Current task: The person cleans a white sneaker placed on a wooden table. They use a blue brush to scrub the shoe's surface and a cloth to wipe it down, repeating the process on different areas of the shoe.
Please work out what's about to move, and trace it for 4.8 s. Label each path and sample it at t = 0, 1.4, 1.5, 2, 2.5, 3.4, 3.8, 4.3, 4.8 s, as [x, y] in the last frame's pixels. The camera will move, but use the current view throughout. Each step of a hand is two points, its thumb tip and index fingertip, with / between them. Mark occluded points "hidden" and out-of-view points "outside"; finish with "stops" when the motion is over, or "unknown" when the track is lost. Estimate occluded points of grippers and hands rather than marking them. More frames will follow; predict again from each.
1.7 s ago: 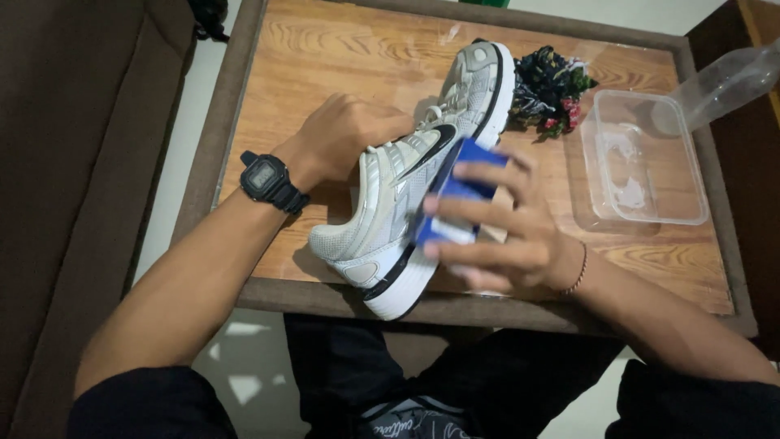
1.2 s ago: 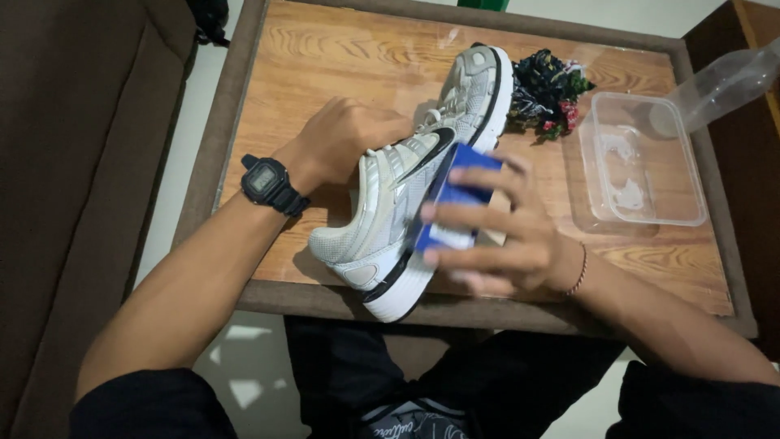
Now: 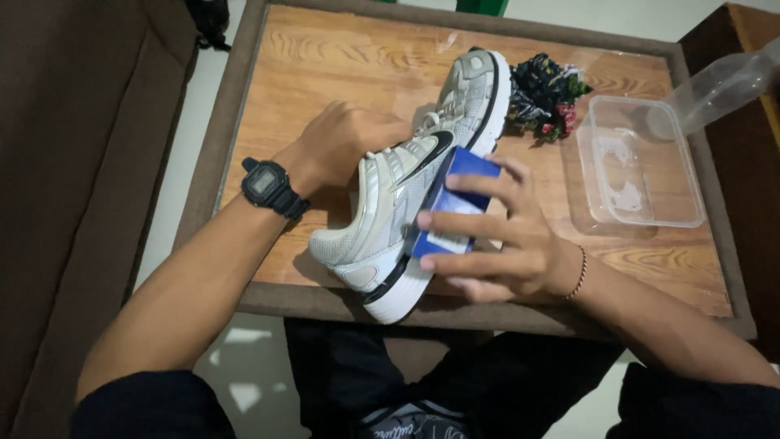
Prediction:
blue brush: [456, 205] [462, 191] [455, 209] [454, 208] [454, 209] [467, 179] [452, 223] [463, 181] [464, 180]
right hand: [443, 268]/[424, 254] [445, 265]/[424, 249] [443, 273]/[425, 257] [444, 276]/[422, 259] [447, 279]/[423, 264] [441, 256]/[425, 238] [443, 280]/[418, 264] [446, 254]/[423, 240] [439, 248]/[424, 235]

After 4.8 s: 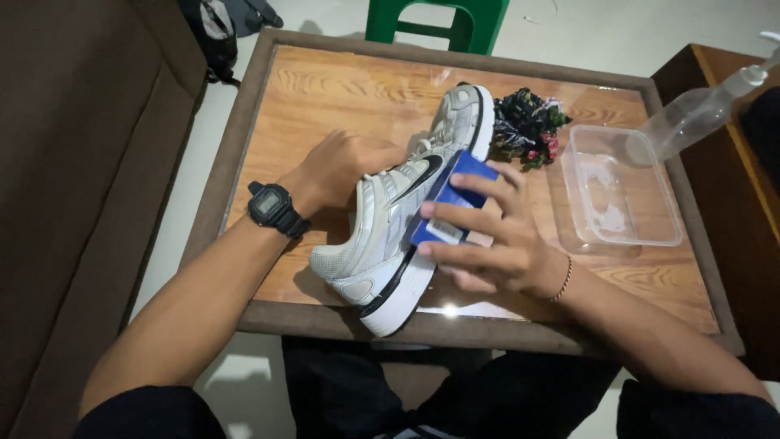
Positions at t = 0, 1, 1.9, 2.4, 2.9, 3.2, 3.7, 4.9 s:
blue brush: [453, 202] [447, 231] [439, 242] [438, 243] [448, 222] [445, 231] [449, 223] [447, 224]
right hand: [432, 267]/[417, 254] [428, 286]/[414, 269] [435, 300]/[413, 291] [429, 302]/[411, 287] [434, 279]/[415, 268] [432, 288]/[414, 270] [434, 282]/[414, 272] [439, 287]/[415, 276]

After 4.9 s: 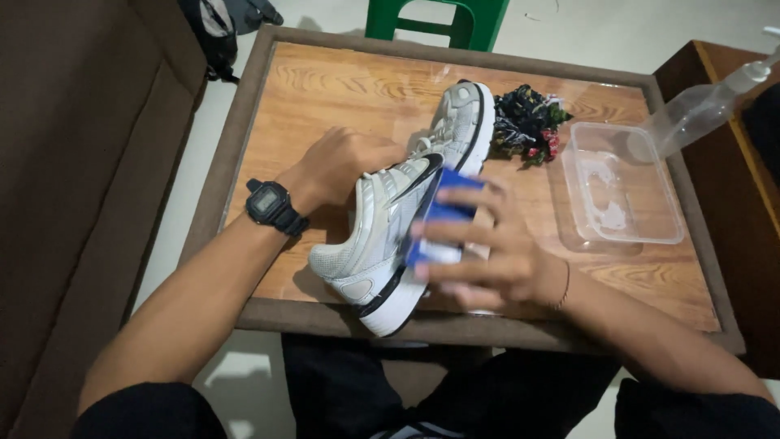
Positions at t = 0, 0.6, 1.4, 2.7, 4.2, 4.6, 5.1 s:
blue brush: [445, 221] [447, 211] [434, 238] [434, 253] [435, 254] [442, 222] [442, 221]
right hand: [437, 284]/[413, 273] [436, 278]/[413, 264] [428, 296]/[410, 281] [433, 312]/[408, 298] [437, 318]/[408, 302] [441, 312]/[406, 280] [439, 304]/[410, 274]

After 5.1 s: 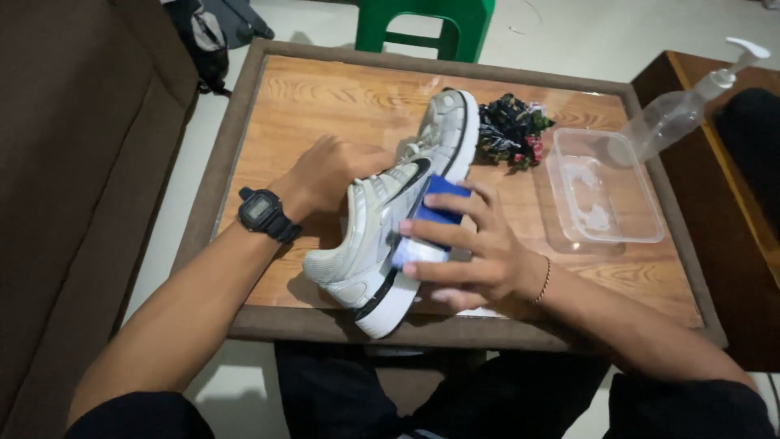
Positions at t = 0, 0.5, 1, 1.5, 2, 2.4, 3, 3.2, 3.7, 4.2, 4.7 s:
white and silver sneaker: [392, 212] [393, 215] [393, 214] [392, 213] [393, 213] [393, 214] [391, 216] [394, 214] [394, 214] [397, 205] [409, 185]
blue brush: [431, 226] [430, 243] [430, 246] [422, 261] [423, 264] [418, 256] [427, 241] [427, 233] [427, 234] [427, 235] [448, 209]
left hand: [382, 180]/[383, 171] [382, 183]/[387, 172] [377, 178]/[388, 171] [379, 178]/[383, 169] [380, 185]/[385, 176] [380, 187]/[380, 179] [379, 188]/[387, 176] [381, 185]/[386, 176] [381, 185]/[389, 172] [380, 176]/[390, 166] [386, 165]/[414, 135]
right hand: [430, 307]/[401, 278] [449, 320]/[400, 295] [444, 316]/[400, 292] [441, 326]/[392, 301] [433, 324]/[393, 304] [420, 323]/[387, 310] [416, 306]/[392, 288] [421, 299]/[396, 282] [420, 302]/[400, 285] [423, 289]/[402, 276] [475, 248]/[442, 241]

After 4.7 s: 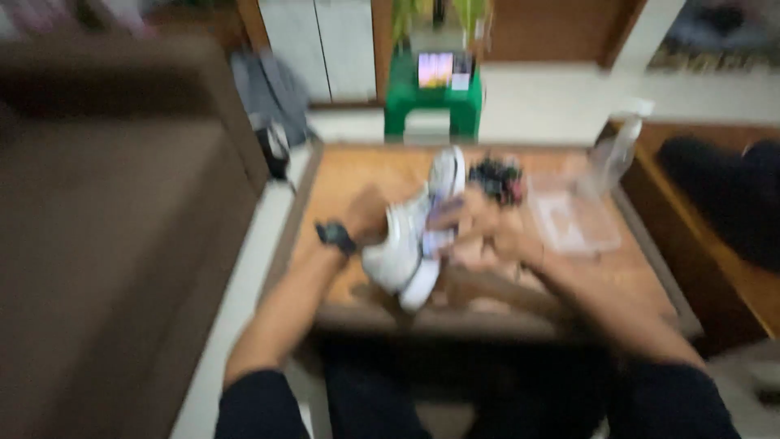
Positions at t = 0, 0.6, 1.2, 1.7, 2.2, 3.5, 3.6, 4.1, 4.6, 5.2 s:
white and silver sneaker: [417, 228] [412, 232] [411, 236] [411, 240] [410, 246] [427, 242] [424, 242] [412, 253] [415, 239] [411, 250]
blue brush: [441, 227] [441, 215] [435, 239] [436, 244] [438, 262] [489, 249] stops
dark floral cloth: [496, 180] [496, 180] [496, 180] [496, 180] [496, 180] [488, 188] [488, 166] [438, 210] [380, 287] [476, 234]
left hand: [398, 214]/[418, 190] [397, 219]/[415, 201] [398, 223]/[409, 203] [389, 222]/[406, 209] [392, 233]/[407, 216] [389, 222]/[419, 206] [391, 220]/[414, 207] [390, 230]/[401, 219] [407, 236]/[409, 223] [397, 231]/[403, 218]
right hand: [462, 251]/[439, 249] [436, 265]/[423, 252] [435, 278]/[421, 266] [434, 282]/[416, 265] [454, 281]/[421, 277] [488, 184]/[479, 166] [493, 171]/[483, 147] [430, 253]/[430, 211] [399, 330]/[379, 299] [488, 252]/[470, 215]

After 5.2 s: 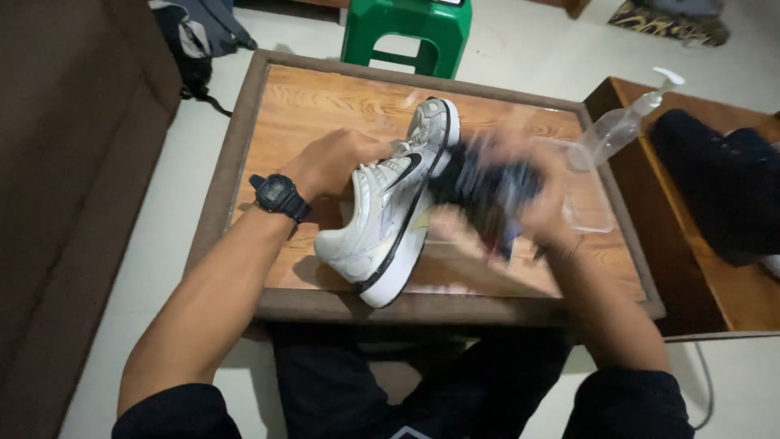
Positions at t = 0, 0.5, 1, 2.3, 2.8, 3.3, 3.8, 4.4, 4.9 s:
white and silver sneaker: [390, 201] [394, 201] [386, 194] [372, 199] [373, 199] [373, 198] stops
blue brush: [487, 209] [487, 209] [480, 191] [441, 185] [440, 191] [441, 182] [453, 174] [487, 133] [469, 150]
dark floral cloth: [487, 193] [485, 127] [490, 120] stops
right hand: [491, 214]/[471, 167] [473, 132]/[482, 101] [473, 210]/[460, 176] [413, 228]/[400, 198] [406, 221]/[402, 205] [417, 229]/[405, 200] [426, 219]/[417, 189] [442, 193]/[437, 157] [429, 206]/[421, 173]

